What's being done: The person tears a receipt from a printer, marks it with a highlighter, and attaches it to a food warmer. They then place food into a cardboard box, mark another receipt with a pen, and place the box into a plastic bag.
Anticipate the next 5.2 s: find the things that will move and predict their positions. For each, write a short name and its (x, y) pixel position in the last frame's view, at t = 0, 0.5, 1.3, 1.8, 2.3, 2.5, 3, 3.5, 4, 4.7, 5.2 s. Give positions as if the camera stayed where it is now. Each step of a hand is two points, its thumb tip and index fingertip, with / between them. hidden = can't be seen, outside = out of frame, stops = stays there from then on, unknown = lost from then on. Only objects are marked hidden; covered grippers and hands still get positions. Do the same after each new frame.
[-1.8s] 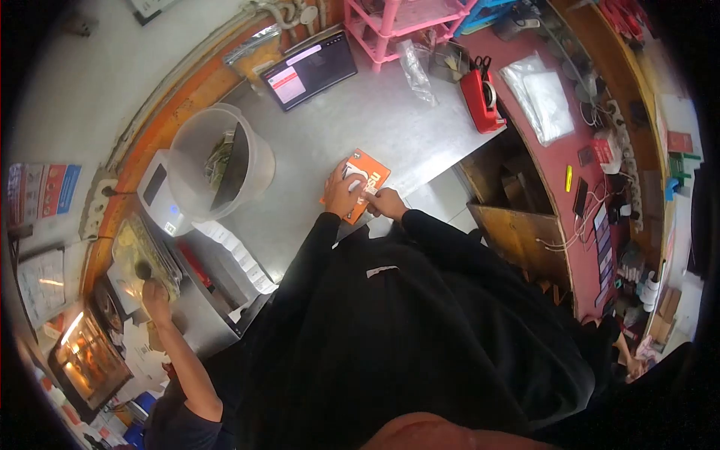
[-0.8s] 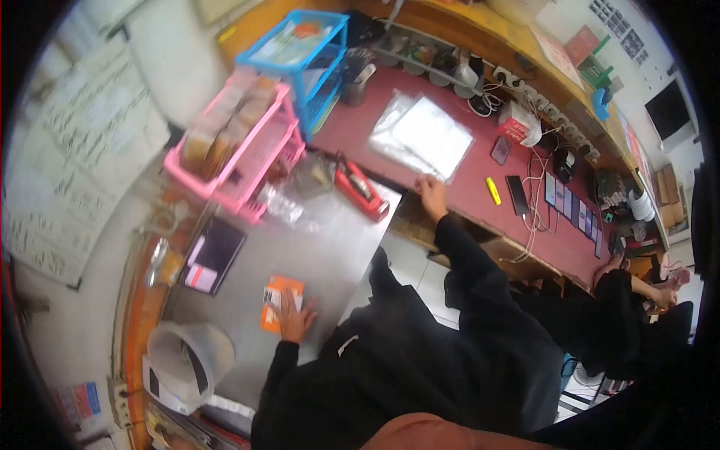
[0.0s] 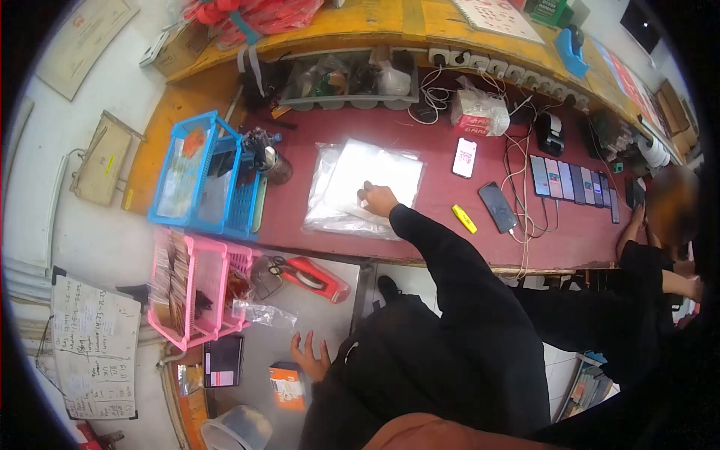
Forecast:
clear plastic bag: (371, 183) (379, 182) (356, 267) (369, 234) (332, 285) (296, 284) (286, 373) (205, 433) outside (268, 397) (277, 305)
left hand: (322, 343)/(311, 333) (321, 321)/(318, 314) (264, 302)/(287, 279) (289, 285)/(292, 270) (317, 283)/(325, 271) (263, 307)/(251, 298) (268, 357)/(271, 362) (225, 444)/(223, 446) outside (280, 417)/(262, 413) (297, 352)/(268, 337)
right hand: (365, 202)/(364, 198) (367, 170)/(366, 171) (405, 163)/(401, 167) (410, 152)/(407, 156) (316, 305)/(327, 292) (337, 246)/(340, 240) (308, 396)/(305, 388) (234, 449)/outside (218, 437)/(217, 437) (277, 370)/(257, 360) (304, 268)/(298, 260)

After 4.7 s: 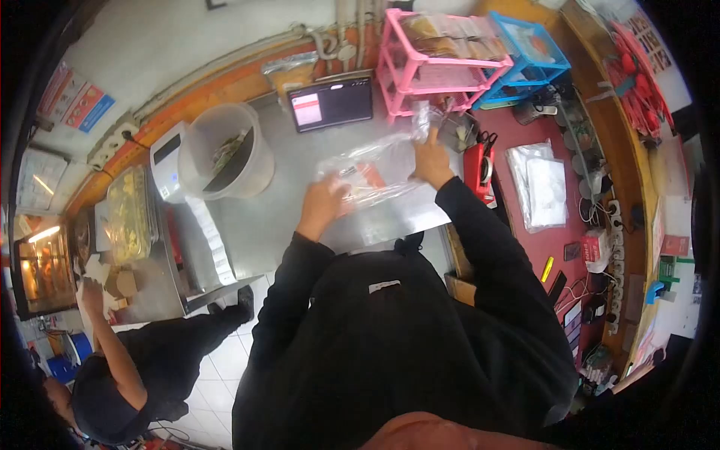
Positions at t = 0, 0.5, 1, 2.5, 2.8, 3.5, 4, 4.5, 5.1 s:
orange cardboard food box: (360, 183) (360, 183) (360, 183) (360, 183) (344, 191) (335, 180) (339, 218) (309, 229) (295, 239)
clear plastic bag: (374, 171) (483, 150) (503, 170) (439, 204) (312, 247) (331, 230) (339, 215) (317, 227) (307, 237)
left hand: (341, 196)/(336, 171) (442, 184)/(444, 150) (484, 193)/(474, 155) (433, 248)/(396, 189) (331, 304)/(263, 259) (333, 256)/(297, 220) (335, 249)/(305, 218) (208, 252)/(192, 245) (303, 255)/(309, 229)
right hand: (414, 170)/(414, 145) (509, 165)/(510, 157) (597, 173)/(599, 173) (447, 201)/(434, 196) (361, 199)/(332, 175) (346, 221)/(340, 150) (346, 236)/(320, 210) (347, 187)/(342, 176) (378, 182)/(380, 149)

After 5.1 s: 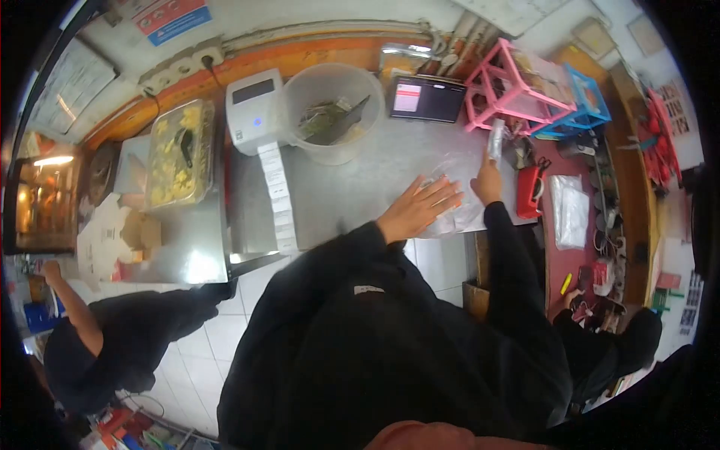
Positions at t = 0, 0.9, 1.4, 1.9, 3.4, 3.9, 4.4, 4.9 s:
orange cardboard food box: (433, 206) (484, 218) (471, 210) (490, 197) (484, 190) (487, 190) (486, 191) (481, 192)
clear plastic bag: (446, 206) (488, 216) (476, 214) (526, 170) (484, 179) (488, 178) (486, 179) (480, 184)
left hand: (430, 224)/(452, 199) (505, 205)/(518, 207) (499, 243)/(511, 245) (476, 181)/(484, 190) (470, 181)/(469, 189) (475, 181)/(473, 188) (473, 184)/(471, 192) (466, 196)/(465, 189)
right hand: (473, 177)/(481, 150) (484, 237)/(493, 192) (455, 205)/(458, 197) (540, 150)/(517, 136) (517, 140)/(517, 139) (515, 152)/(514, 149) (526, 155)/(527, 153) (509, 158)/(508, 153)

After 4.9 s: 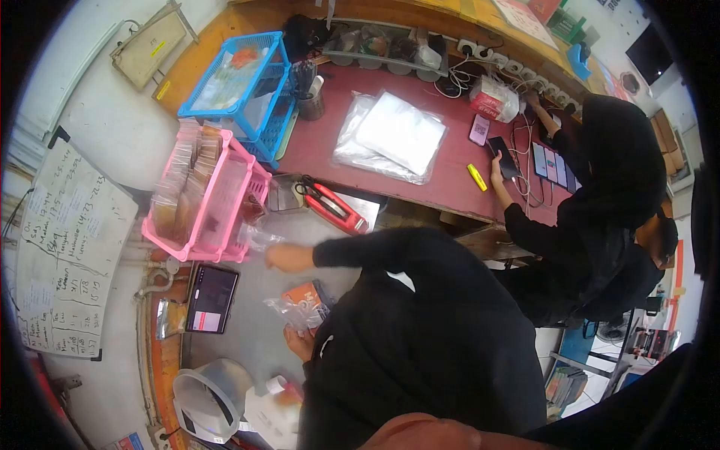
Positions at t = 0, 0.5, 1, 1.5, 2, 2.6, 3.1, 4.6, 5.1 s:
clear plastic bag: (295, 309) (295, 311) (288, 320) (284, 325) (284, 324) (286, 324) (287, 323) stops
long white receipt strip: (261, 432) (261, 432) (261, 432) (261, 432) (261, 432) (261, 432) (261, 432) (261, 432) (275, 422)
left hand: (303, 326)/(296, 323) (291, 327)/(289, 323) (288, 321)/(290, 318) (289, 323)/(288, 320) (288, 323)/(291, 321) (288, 324)/(291, 320) (291, 324)/(293, 320) outside (315, 436)/(315, 438)
right hand: (274, 268)/(269, 265) (301, 311)/(296, 304) (299, 324)/(292, 320) (294, 319)/(298, 318) (294, 321)/(302, 319) (292, 320)/(298, 318) (292, 319)/(296, 315) (264, 272)/(260, 264) (268, 436)/(263, 435)

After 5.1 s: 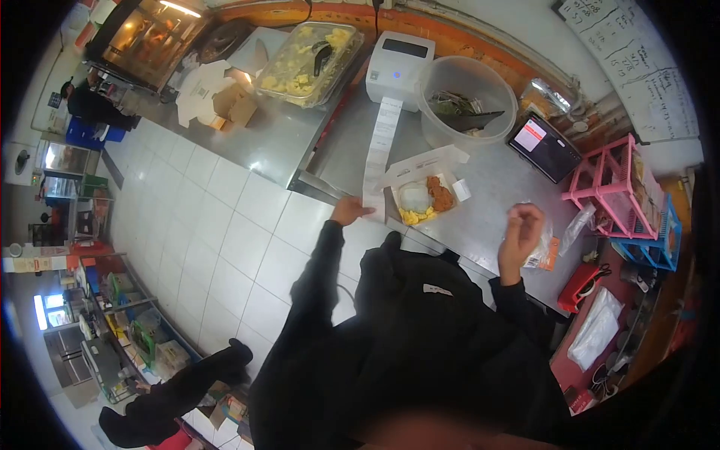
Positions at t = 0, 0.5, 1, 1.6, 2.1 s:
long white receipt strip: (380, 160) (358, 165) (361, 153) (353, 139) (324, 114)
left hand: (370, 213)/(361, 209) (318, 117)/(344, 103) (299, 99)/(326, 68) (297, 90)/(266, 57) (247, 48)/(231, 28)
right hand: (510, 212)/(518, 208) (368, 231)/(359, 213) (367, 241)/(358, 210) (363, 233)/(354, 215) (403, 242)/(400, 233)

